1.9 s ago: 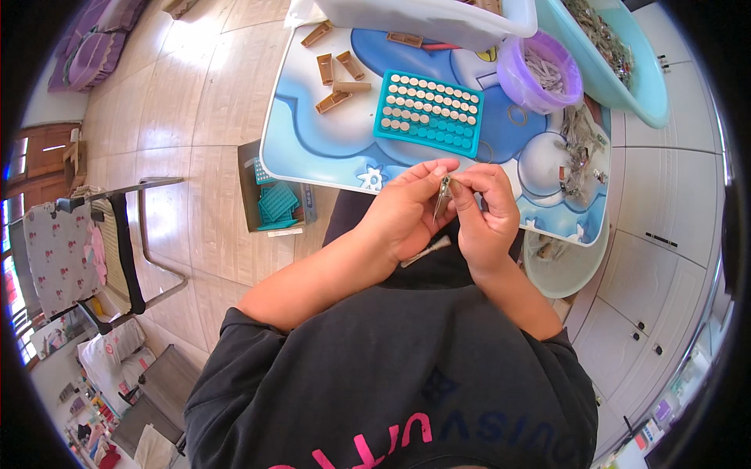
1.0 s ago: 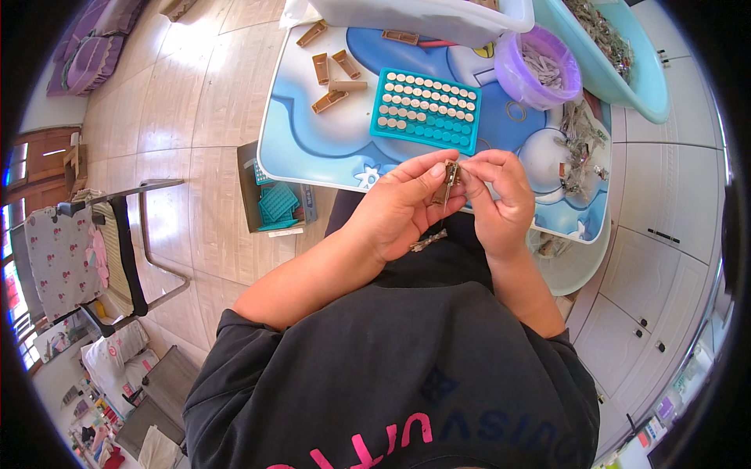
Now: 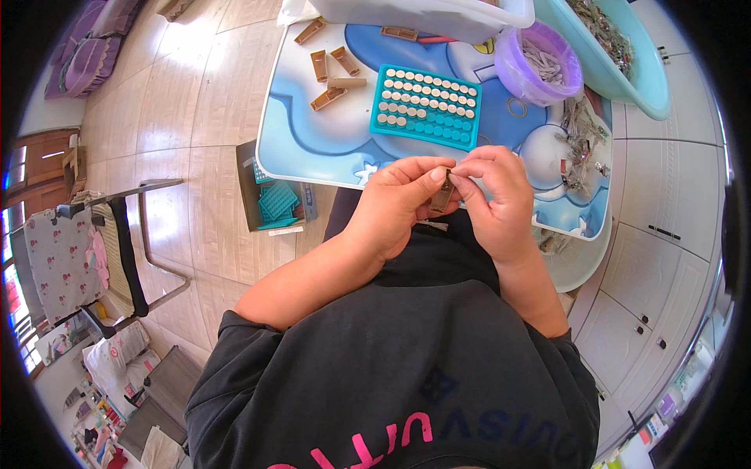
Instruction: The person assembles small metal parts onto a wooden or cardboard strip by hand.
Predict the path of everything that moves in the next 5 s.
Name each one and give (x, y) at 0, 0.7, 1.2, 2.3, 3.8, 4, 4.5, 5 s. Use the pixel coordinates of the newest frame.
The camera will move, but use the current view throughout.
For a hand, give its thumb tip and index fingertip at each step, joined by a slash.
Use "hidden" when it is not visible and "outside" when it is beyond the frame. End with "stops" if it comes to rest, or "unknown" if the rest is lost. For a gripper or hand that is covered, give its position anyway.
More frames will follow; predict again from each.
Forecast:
brown cork-shaped casing half: (442, 193) (428, 168) (427, 167) (404, 163) (400, 158) stops
LED wire bundle with circuit board: (432, 224) (423, 222) (424, 220) (404, 200) stops
left hand: (440, 168)/(454, 166) (417, 150)/(422, 141) (418, 149)/(424, 142) (397, 149)/(408, 136) (391, 141)/(400, 135) stops
right hand: (459, 178)/(465, 173) (438, 199)/(452, 193) (436, 198)/(437, 185) (435, 127)/(435, 117) (411, 147)/(412, 139) (408, 149)/(411, 138) (415, 129)/(417, 118) (410, 147)/(414, 138)

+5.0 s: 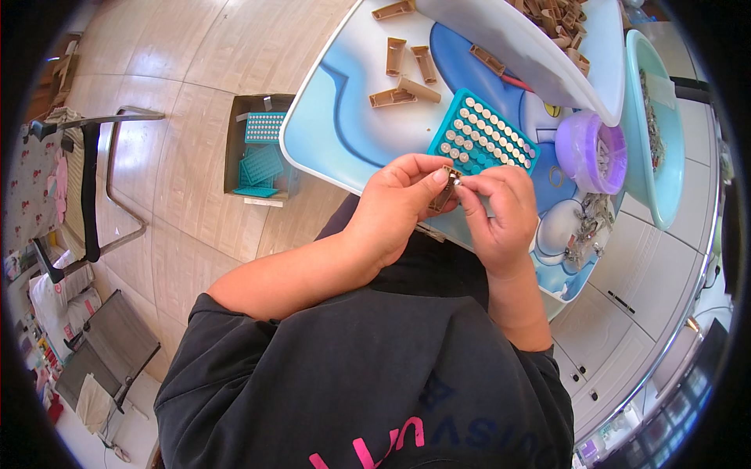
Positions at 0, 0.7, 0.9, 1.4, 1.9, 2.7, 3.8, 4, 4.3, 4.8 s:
brown cork-shaped casing half: (445, 190) (444, 190) (443, 190) (443, 190) (442, 191) (437, 196) (449, 207) (461, 219) (467, 225) (470, 231)
LED wire bundle with circuit board: (432, 233) (431, 233) (430, 232) (431, 234) (431, 233) hidden (439, 251) (450, 258) (454, 265) (454, 266)
brown cork-shaped casing cover: (420, 90) (420, 90) (420, 90) (420, 90) (420, 90) (420, 90) (544, 203) (530, 224) (527, 225) (481, 241)
left hand: (440, 169)/(450, 165) (444, 171)/(453, 166) (444, 171)/(452, 164) (439, 169)/(450, 165) (446, 176)/(451, 168) (440, 171)/(446, 168) (454, 190)/(462, 185) (469, 198)/(473, 194) (477, 207)/(483, 201) (475, 203)/(491, 209)
right hand: (461, 187)/(473, 183) (461, 188)/(470, 180) (460, 188)/(466, 173) (471, 165)/(476, 159) (462, 183)/(475, 179) (458, 190)/(458, 181) (541, 214)/(549, 204) (513, 241)/(527, 229) (515, 235)/(544, 211) (470, 257)/(503, 218)

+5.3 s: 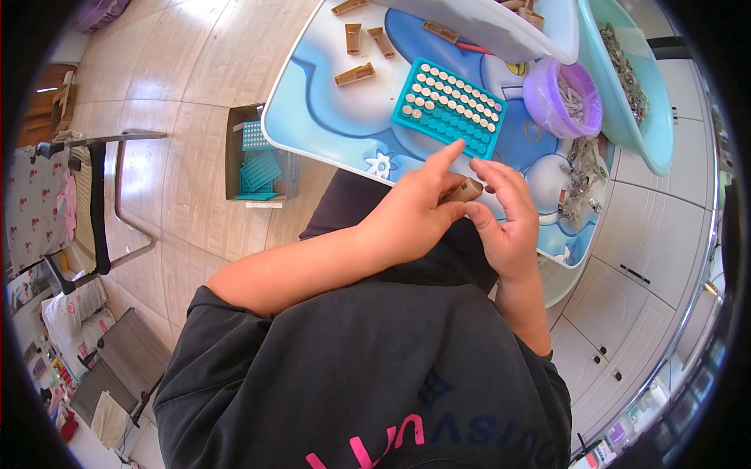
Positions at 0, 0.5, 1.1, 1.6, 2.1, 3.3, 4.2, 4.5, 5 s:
brown cork-shaped casing half: (462, 193) (488, 199) (480, 191) (490, 198) (487, 189) (457, 190) (467, 201) stops
LED wire bundle with circuit board: hidden hidden (435, 233) (430, 231) (425, 229) (422, 220) (430, 240) (429, 238) (431, 233)
brown cork-shaped casing cover: (466, 190) (488, 195) (481, 187) (491, 195) (488, 186) (457, 190) (468, 201) stops
left hand: (463, 201)/(467, 162) (468, 208)/(470, 190) (460, 178)/(470, 204) (471, 201)/(473, 184) (464, 170)/(472, 189) (457, 164)/(476, 173) (468, 174)/(483, 189) stops
right hand: (459, 209)/(479, 167) (507, 200)/(504, 180) (501, 186)/(491, 169) (503, 204)/(502, 182) (503, 188)/(495, 171) (579, 105)/(579, 106) (487, 196)/(495, 192) stops

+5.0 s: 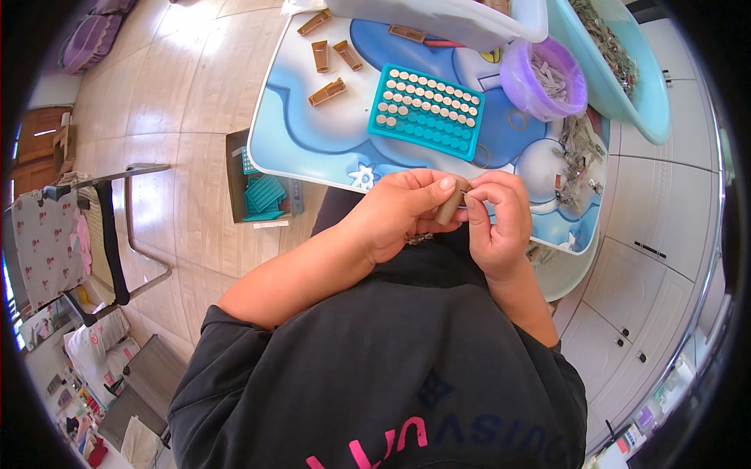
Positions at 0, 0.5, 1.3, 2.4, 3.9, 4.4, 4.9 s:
brown cork-shaped casing half: (452, 202) (452, 218) (568, 272) hidden hidden hidden hidden
brown cork-shaped casing cover: (452, 202) (452, 218) (568, 272) hidden hidden hidden hidden
brown cork-shaped casing half: (406, 33) (406, 33) hidden (434, 160) (444, 197) stops
LED wire bundle with circuit board: hidden hidden hidden (556, 201) (474, 256) (458, 256) (438, 257)
left hand: (450, 177)/(465, 189) (451, 189)/(463, 203) (386, 41)/(396, 34) (452, 174)/(456, 162) (439, 163)/(469, 168) (441, 168)/(469, 170) (439, 170)/(466, 168)
right hand: (469, 194)/(477, 191) (467, 216)/(473, 187) (579, 271)/(582, 267) (584, 196)/(582, 188) (469, 194)/(479, 189) (463, 194)/(474, 188) (461, 196)/(473, 188)

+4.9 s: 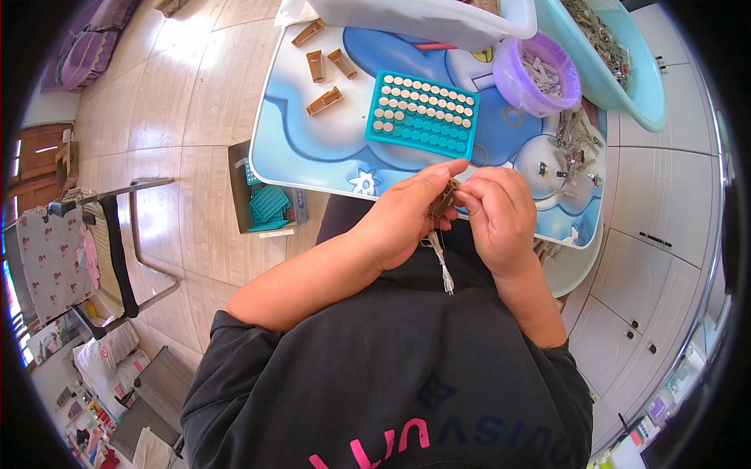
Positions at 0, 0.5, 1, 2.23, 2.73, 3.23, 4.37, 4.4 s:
brown cork-shaped casing half: (442, 200) (446, 201) (430, 174) (426, 166) (427, 169) (418, 170) stops
LED wire bundle with circuit board: (441, 258) (447, 253) (423, 216) (437, 246) (436, 241) (433, 235) (411, 231) (411, 230)
small dark-handled screwdriver: hidden hidden (467, 219) hidden (439, 196) hidden hidden hidden
left hand: (438, 171)/(465, 168) (447, 180)/(466, 175) (429, 155)/(441, 149) (420, 147)/(431, 135) (423, 149)/(434, 137) (407, 148)/(422, 139) (394, 140)/(418, 123) (396, 142)/(421, 126)
right hand: (460, 196)/(472, 187) (462, 193)/(473, 187) (453, 219)/(466, 207) (441, 204)/(451, 198) (436, 206)/(443, 188) (437, 201)/(444, 184) (433, 210)/(440, 228) (430, 213)/(439, 230)

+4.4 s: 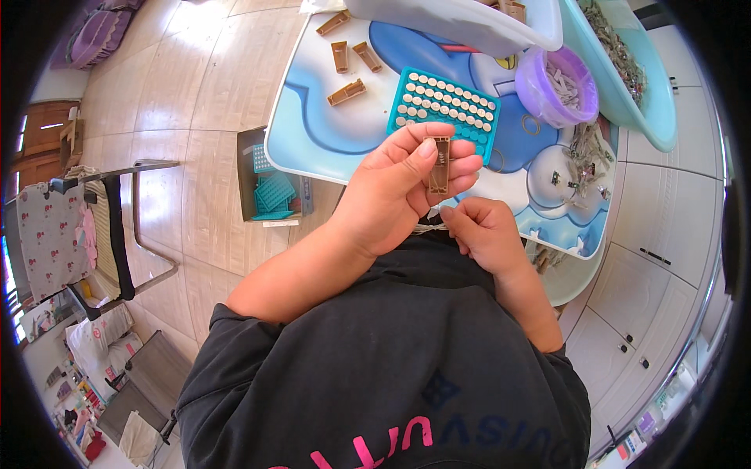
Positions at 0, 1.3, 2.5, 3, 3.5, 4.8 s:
brown cork-shaped casing half: (439, 165) (427, 177) (413, 171) (413, 172) (412, 173) (409, 181)
LED wire bundle with circuit board: (427, 227) (412, 230) (399, 221) (399, 222) (401, 223) (402, 230)
left hand: (422, 139)/(446, 125) (420, 160)/(437, 155) (405, 158)/(422, 149) (407, 158)/(424, 150) (405, 159)/(423, 151) (406, 161)/(421, 163)
right hand: (445, 213)/(452, 230) (476, 164)/(487, 158) (429, 167)/(430, 154) (430, 140)/(433, 133) (426, 159)/(425, 147) (412, 104)/(414, 92)

